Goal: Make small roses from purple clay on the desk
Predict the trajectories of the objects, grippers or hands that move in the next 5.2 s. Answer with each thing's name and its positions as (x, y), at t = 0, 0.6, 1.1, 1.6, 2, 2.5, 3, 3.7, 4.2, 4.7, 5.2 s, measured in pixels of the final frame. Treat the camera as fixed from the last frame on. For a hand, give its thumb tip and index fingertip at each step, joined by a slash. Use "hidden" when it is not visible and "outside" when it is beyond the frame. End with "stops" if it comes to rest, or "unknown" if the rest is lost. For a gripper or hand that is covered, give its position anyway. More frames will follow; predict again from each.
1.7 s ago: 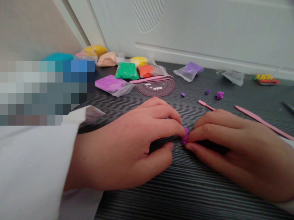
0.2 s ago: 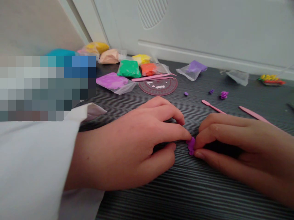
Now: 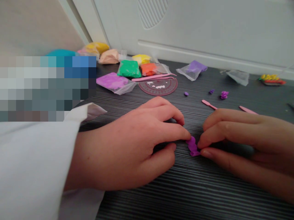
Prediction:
left hand: (173, 144)/(189, 148) (172, 145)/(190, 148) (172, 145)/(190, 147) (172, 145)/(191, 147) (173, 145)/(188, 149) (174, 148)/(193, 153) (174, 146)/(192, 153) (176, 148)/(192, 153) (174, 147)/(189, 151) (172, 145)/(188, 149) (171, 139)/(189, 143)
right hand: (208, 149)/(203, 156) (208, 151)/(198, 160) (205, 151)/(196, 157) (205, 149)/(197, 155) (205, 149)/(197, 155) (206, 154)/(198, 160) (206, 154)/(198, 159) (206, 153)/(197, 160) (206, 151)/(195, 157) (204, 147)/(193, 154) (204, 145)/(194, 150)

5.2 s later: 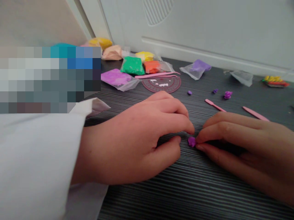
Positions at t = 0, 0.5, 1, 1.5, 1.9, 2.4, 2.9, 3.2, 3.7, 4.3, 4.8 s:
purple clay rose piece: (192, 142) (190, 141) (191, 141) (204, 133) (200, 124) (201, 122) (183, 119) (185, 119) (194, 119) (194, 113) (192, 111)
pink paddle-tipped sculpting tool: (218, 108) (218, 108) (218, 108) (218, 108) (218, 108) (218, 108) (218, 108) (218, 108) (240, 109) hidden hidden
left hand: (175, 137)/(193, 141) (176, 130)/(192, 132) (174, 125)/(192, 123) (204, 143)/(204, 138) (201, 129)/(198, 133) (202, 127)/(211, 132) (182, 123)/(180, 121) (188, 125)/(181, 122) (194, 125)/(189, 120) (193, 118)/(193, 113) (188, 114)/(193, 107)
right hand: (208, 144)/(197, 149) (207, 146)/(189, 144) (200, 142)/(189, 143) (202, 138)/(204, 136) (205, 131)/(200, 129) (203, 128)/(208, 130) outside (241, 116)/(236, 114) (234, 119)/(222, 115) (252, 107)/(245, 105) (287, 109)/(249, 114)

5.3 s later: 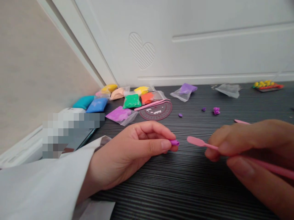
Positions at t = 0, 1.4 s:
purple clay rose piece: (175, 143) (178, 150)
left hand: (171, 145)/(173, 140) (175, 148)/(176, 147)
right hand: (238, 167)/(216, 152) (224, 180)/(210, 179)

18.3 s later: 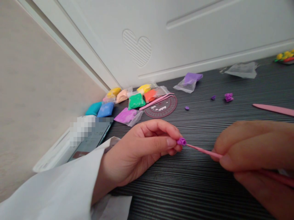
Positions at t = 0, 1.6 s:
purple clay rose piece: (181, 142) (184, 147)

